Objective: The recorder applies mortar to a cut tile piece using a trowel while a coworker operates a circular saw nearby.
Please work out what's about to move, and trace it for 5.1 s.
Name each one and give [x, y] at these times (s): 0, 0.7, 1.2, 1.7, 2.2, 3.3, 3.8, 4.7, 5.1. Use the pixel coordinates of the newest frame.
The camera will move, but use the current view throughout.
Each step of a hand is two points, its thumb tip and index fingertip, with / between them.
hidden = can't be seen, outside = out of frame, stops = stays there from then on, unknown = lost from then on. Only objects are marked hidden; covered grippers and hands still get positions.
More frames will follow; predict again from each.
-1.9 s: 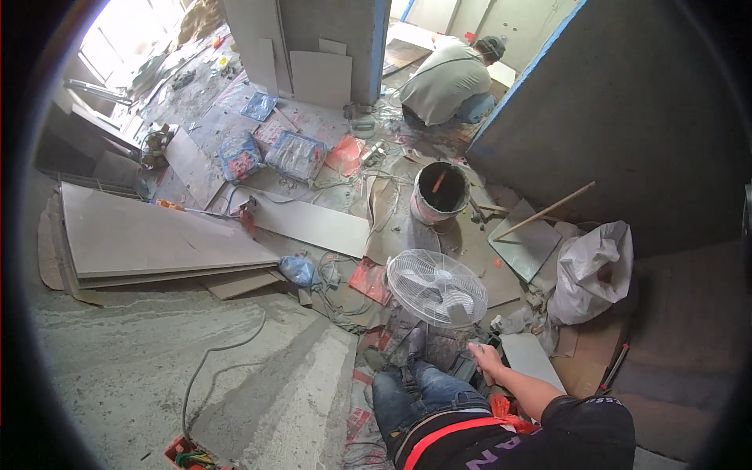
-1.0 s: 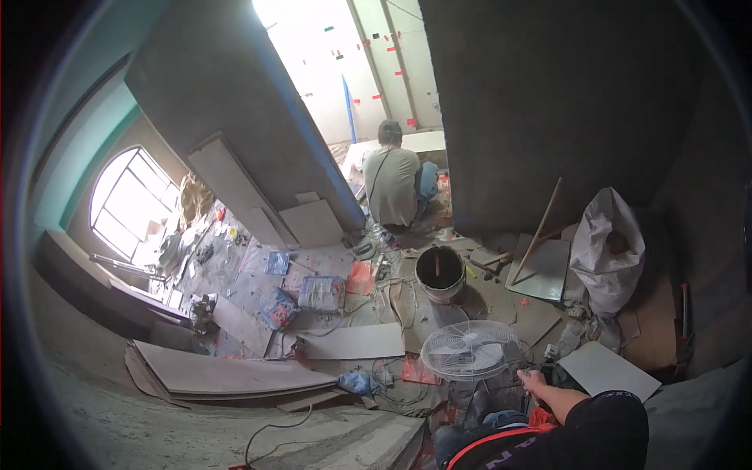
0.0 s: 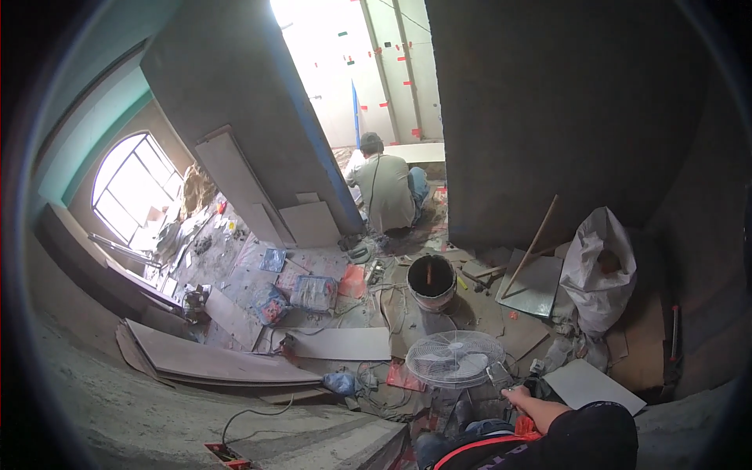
left hand: [240, 442]/[229, 462] outside outside outside outside outside outside outside outside

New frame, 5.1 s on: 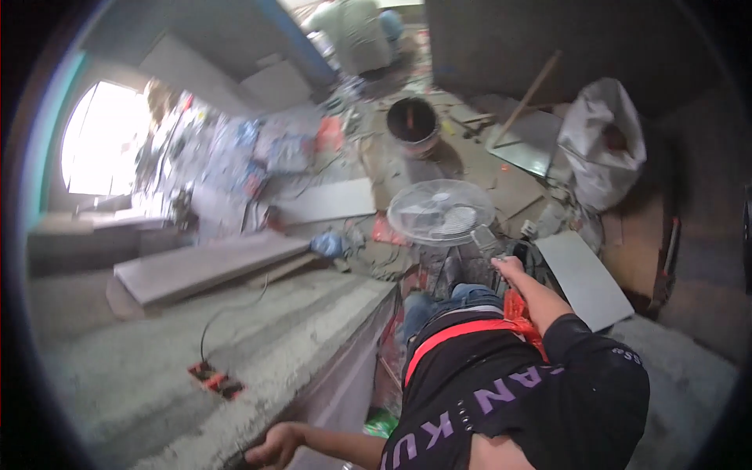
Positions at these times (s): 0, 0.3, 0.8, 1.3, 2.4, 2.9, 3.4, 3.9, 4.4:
left hand: [249, 462]/outside [244, 462]/outside [248, 460]/outside [247, 462]/outside [250, 463]/outside [251, 464]/outside [250, 464]/outside outside [312, 323]/[305, 307]

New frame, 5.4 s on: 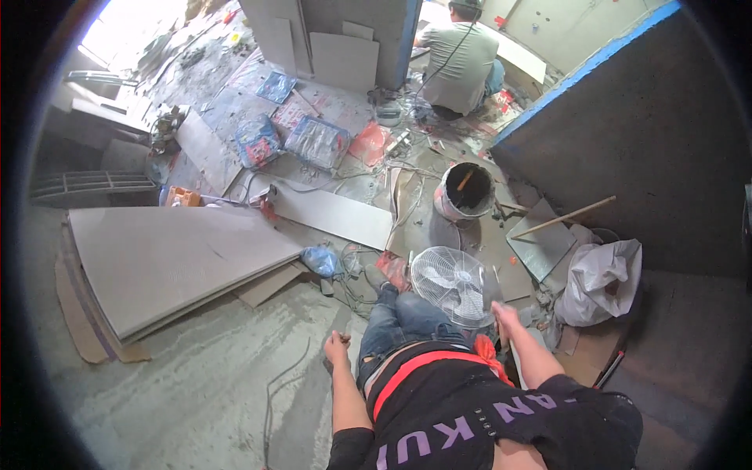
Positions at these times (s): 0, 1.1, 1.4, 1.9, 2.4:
small metal trowel: [495, 297] [479, 191] [482, 139] [488, 141] [447, 149]
left hand: [336, 332]/[342, 333] [333, 223]/[334, 238] [322, 135]/[323, 147] outside outside
right hand: [492, 303]/[492, 312] [478, 199]/[479, 208] [478, 144]/[480, 153] [483, 143]/[482, 151] [441, 146]/[433, 157]

